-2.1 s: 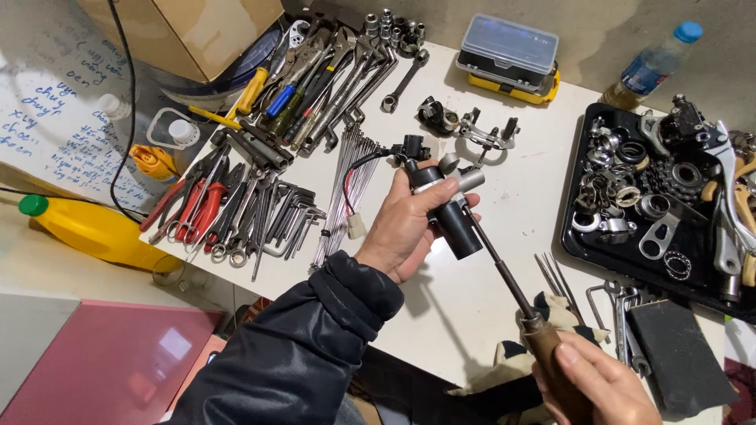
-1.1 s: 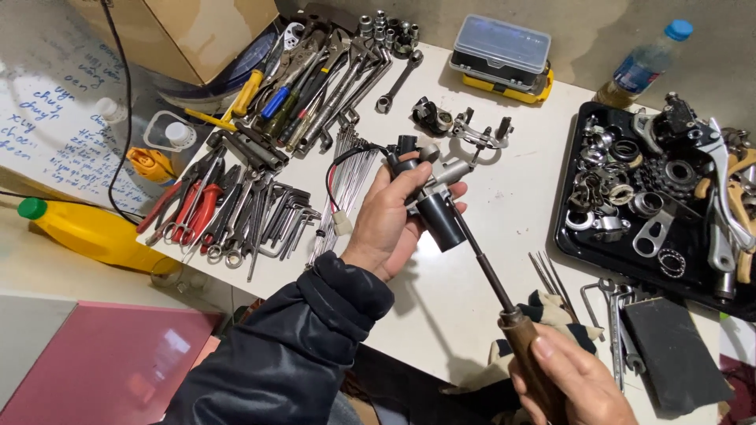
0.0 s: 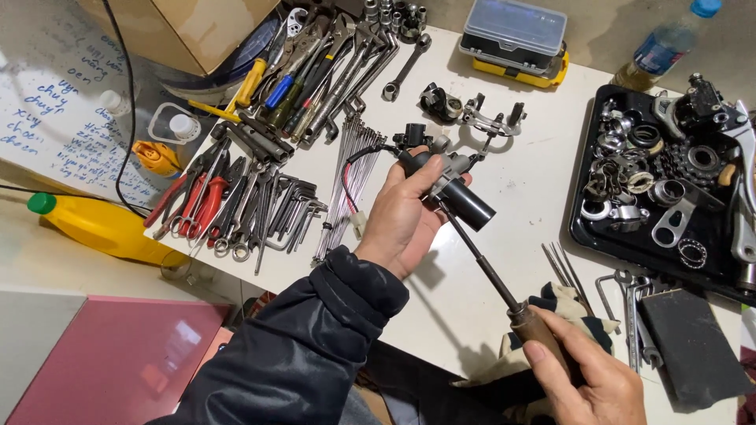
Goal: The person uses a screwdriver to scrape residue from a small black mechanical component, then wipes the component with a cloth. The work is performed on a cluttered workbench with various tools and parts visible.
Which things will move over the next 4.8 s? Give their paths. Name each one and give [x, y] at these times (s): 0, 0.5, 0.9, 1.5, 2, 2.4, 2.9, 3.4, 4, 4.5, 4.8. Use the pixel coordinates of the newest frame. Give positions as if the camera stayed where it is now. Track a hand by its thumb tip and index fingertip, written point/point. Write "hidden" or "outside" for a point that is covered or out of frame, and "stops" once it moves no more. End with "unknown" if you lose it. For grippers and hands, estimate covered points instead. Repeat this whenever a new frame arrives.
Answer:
black and silver ignition switch with wires: [445, 187] [441, 188] [440, 191] [441, 190] [441, 185] [423, 184] [414, 174] [435, 186] [440, 193] stops
wooden-handled screwdriver: [512, 303] [513, 301] [505, 307] [505, 314] [490, 310] [476, 301] [493, 292] [532, 261] [503, 265] [540, 219] [540, 219]
black and cream striped cloth: [553, 331] [553, 331] [553, 331] [553, 331] [553, 331] [553, 331] [553, 331] [553, 331] [553, 331] [530, 366] [549, 376]
left hand: [437, 159]/[431, 157] [435, 158]/[422, 149] [436, 164]/[426, 155] [439, 166]/[431, 155] [439, 162]/[431, 147] [413, 153]/[406, 147] [386, 147]/[408, 140] [412, 155]/[429, 154] [410, 159]/[451, 172] [416, 161]/[447, 169] [417, 161]/[446, 173]
right hand: [532, 346]/[531, 312] [517, 340]/[543, 303] [521, 356]/[526, 319] [520, 353]/[508, 322] [519, 341]/[503, 317] [526, 332]/[500, 320] [527, 317]/[522, 300] [541, 281]/[560, 251] [500, 285]/[537, 254] [547, 349]/[576, 296] [605, 345]/[605, 305]

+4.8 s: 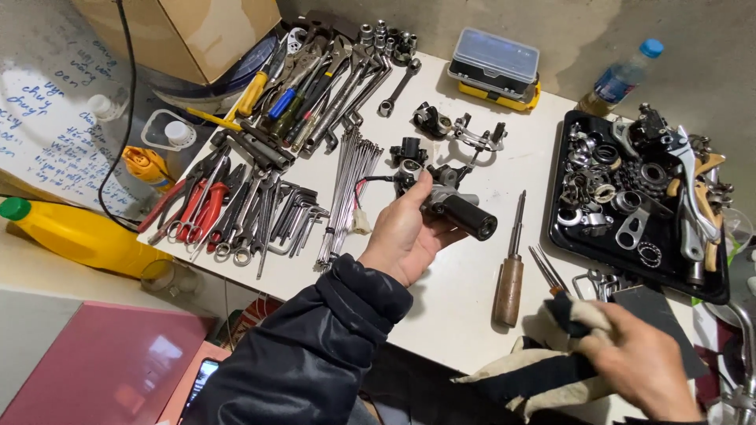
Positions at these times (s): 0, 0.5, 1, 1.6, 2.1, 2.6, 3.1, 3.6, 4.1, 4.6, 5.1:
black and silver ignition switch with wires: [448, 204] [474, 215] [491, 236] [483, 236] [498, 227] [495, 225] [495, 239] [503, 243] [503, 243] [510, 248] [515, 242]
black and cream striped cloth: [553, 360] [510, 263] [511, 273] [509, 265] [526, 274] [523, 273] [521, 280] [531, 286] [527, 282] [523, 298] [525, 317]
left hand: [424, 173]/[448, 184] [487, 200]/[488, 206] [507, 221]/[503, 224] [495, 218]/[483, 226] [493, 217]/[479, 214] [493, 201]/[448, 215] [507, 216]/[488, 232] [508, 218]/[500, 236] [509, 216]/[496, 229] [517, 221]/[507, 224] [527, 234]/[508, 216]
right hand: [586, 340]/[583, 305] [526, 293]/[515, 229] [503, 286]/[511, 262] [508, 289]/[508, 253] [537, 259]/[517, 238] [539, 300]/[537, 259] [515, 280]/[511, 266] [532, 273]/[538, 272] [519, 277]/[523, 260] [556, 261]/[545, 243] [550, 246]/[512, 247]

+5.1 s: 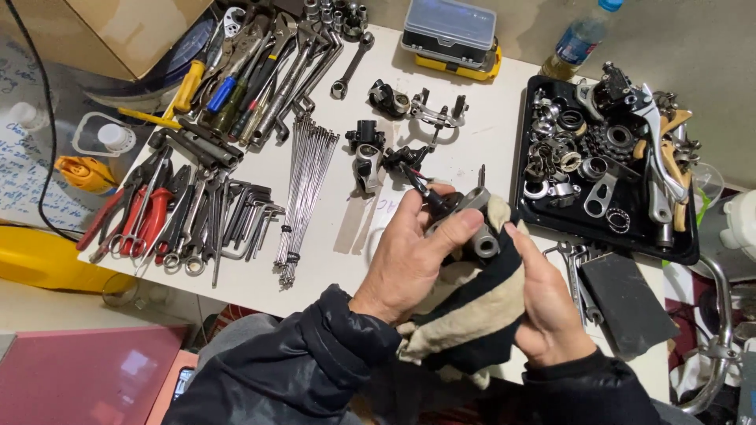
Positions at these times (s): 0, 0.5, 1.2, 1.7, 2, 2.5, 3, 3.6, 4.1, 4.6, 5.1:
black and silver ignition switch with wires: [464, 222] [469, 234] [466, 229] [461, 235] [452, 231] [449, 247] [446, 248] [450, 237] [462, 240] [474, 245] [456, 223]
black and cream striped cloth: [475, 301] [478, 290] [481, 287] [486, 296] [468, 275] [472, 286] [465, 290] [475, 290] [480, 287] [503, 283] [471, 285]
left hand: [472, 213]/[459, 193] [474, 227]/[471, 205] [470, 218]/[468, 201] [439, 188]/[439, 188] [459, 195]/[435, 221] [470, 212]/[456, 224] [462, 214]/[441, 199] [452, 201]/[449, 213] [490, 245]/[476, 225] [508, 277]/[484, 217] [473, 229]/[450, 190]
right hand: [505, 222]/[467, 226] [508, 238]/[485, 213] [507, 235]/[472, 224] [498, 248]/[479, 230] [468, 277]/[465, 234] [475, 265]/[472, 243] [471, 283]/[473, 231] [495, 274]/[482, 263] [493, 261]/[501, 247] [532, 235]/[522, 235] [475, 282]/[473, 241]

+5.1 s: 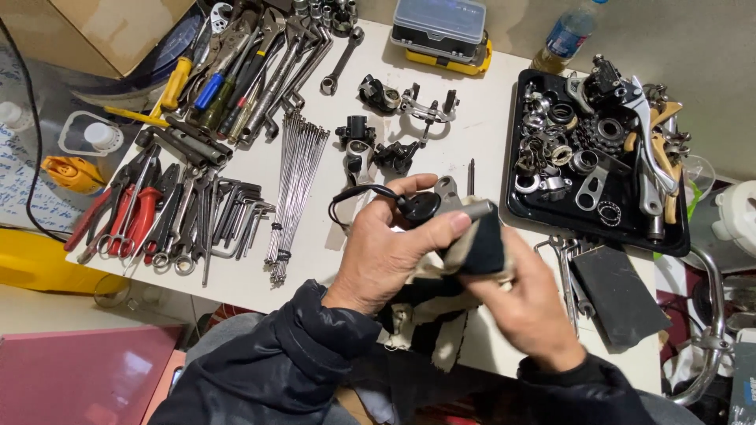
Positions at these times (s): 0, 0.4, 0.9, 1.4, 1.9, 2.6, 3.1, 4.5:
black and silver ignition switch with wires: [444, 215] [450, 224] [441, 230] [441, 230] [446, 235] [443, 237] [438, 232] [449, 232]
black and cream striped cloth: [461, 277] [457, 293] [445, 284] [450, 296] [461, 294] [463, 288] [453, 287] [461, 281]
left hand: [460, 220]/[438, 182] [447, 204]/[447, 193] [446, 200]/[456, 214] [448, 200]/[442, 237] [456, 207]/[462, 225] [447, 204]/[458, 220] [447, 198]/[434, 236] [457, 209]/[458, 239]
right hand: [464, 274]/[462, 233] [475, 263]/[460, 239] [456, 287]/[472, 267] [449, 277]/[446, 269] [475, 263]/[459, 235] [480, 261]/[466, 231] [449, 279]/[465, 265] [463, 261]/[464, 238]

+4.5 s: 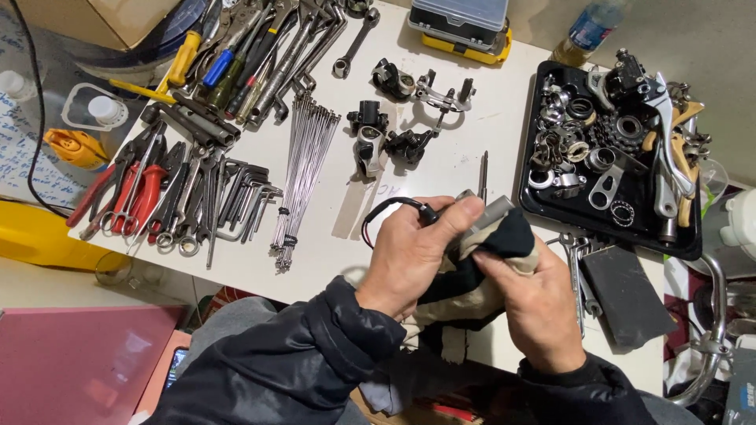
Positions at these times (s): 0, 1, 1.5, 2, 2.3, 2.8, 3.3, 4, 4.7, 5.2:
black and silver ignition switch with wires: [467, 226] [470, 228] [458, 228] [456, 226] [458, 228] [452, 222] [452, 224] [443, 224] [445, 233] [445, 233]
left hand: [478, 202]/[475, 233] [478, 204]/[468, 226] [491, 223]/[448, 214] [479, 208]/[452, 212] [491, 217]/[471, 243] [462, 188]/[439, 232] [469, 190]/[445, 227] [469, 194]/[459, 229] [475, 207]/[463, 234] [472, 207]/[464, 236]
right hand: [476, 256]/[478, 232] [507, 241]/[509, 234] [480, 255]/[480, 249] [495, 249]/[488, 229] [483, 252]/[482, 241] [474, 251]/[525, 196] [483, 248]/[505, 220] [473, 267]/[476, 235] [471, 250]/[483, 249] [470, 247]/[484, 244]

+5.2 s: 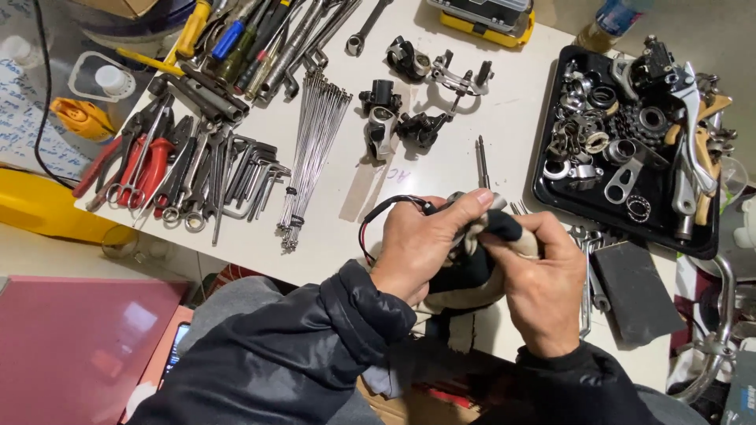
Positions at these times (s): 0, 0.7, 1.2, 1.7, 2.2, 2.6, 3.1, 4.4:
black and silver ignition switch with wires: [458, 220] [463, 211] [453, 211] [469, 224] [461, 206] [469, 218] [468, 213] [478, 222]
black and cream striped cloth: [472, 266] [464, 270] [475, 255] [476, 263] [478, 255] [475, 263] [475, 265] [504, 258]
left hand: [489, 193]/[478, 223] [467, 165]/[470, 221] [471, 193]/[463, 205] [492, 220]/[484, 223] [478, 219]/[469, 177] [487, 230]/[479, 194] [479, 233]/[479, 181] [492, 258]/[492, 199]
right hand: [483, 235]/[497, 233] [477, 248]/[498, 237] [531, 241]/[528, 225] [493, 250]/[505, 235] [519, 239]/[512, 210] [490, 249]/[507, 232] [501, 245]/[502, 227] [572, 205]/[571, 203]

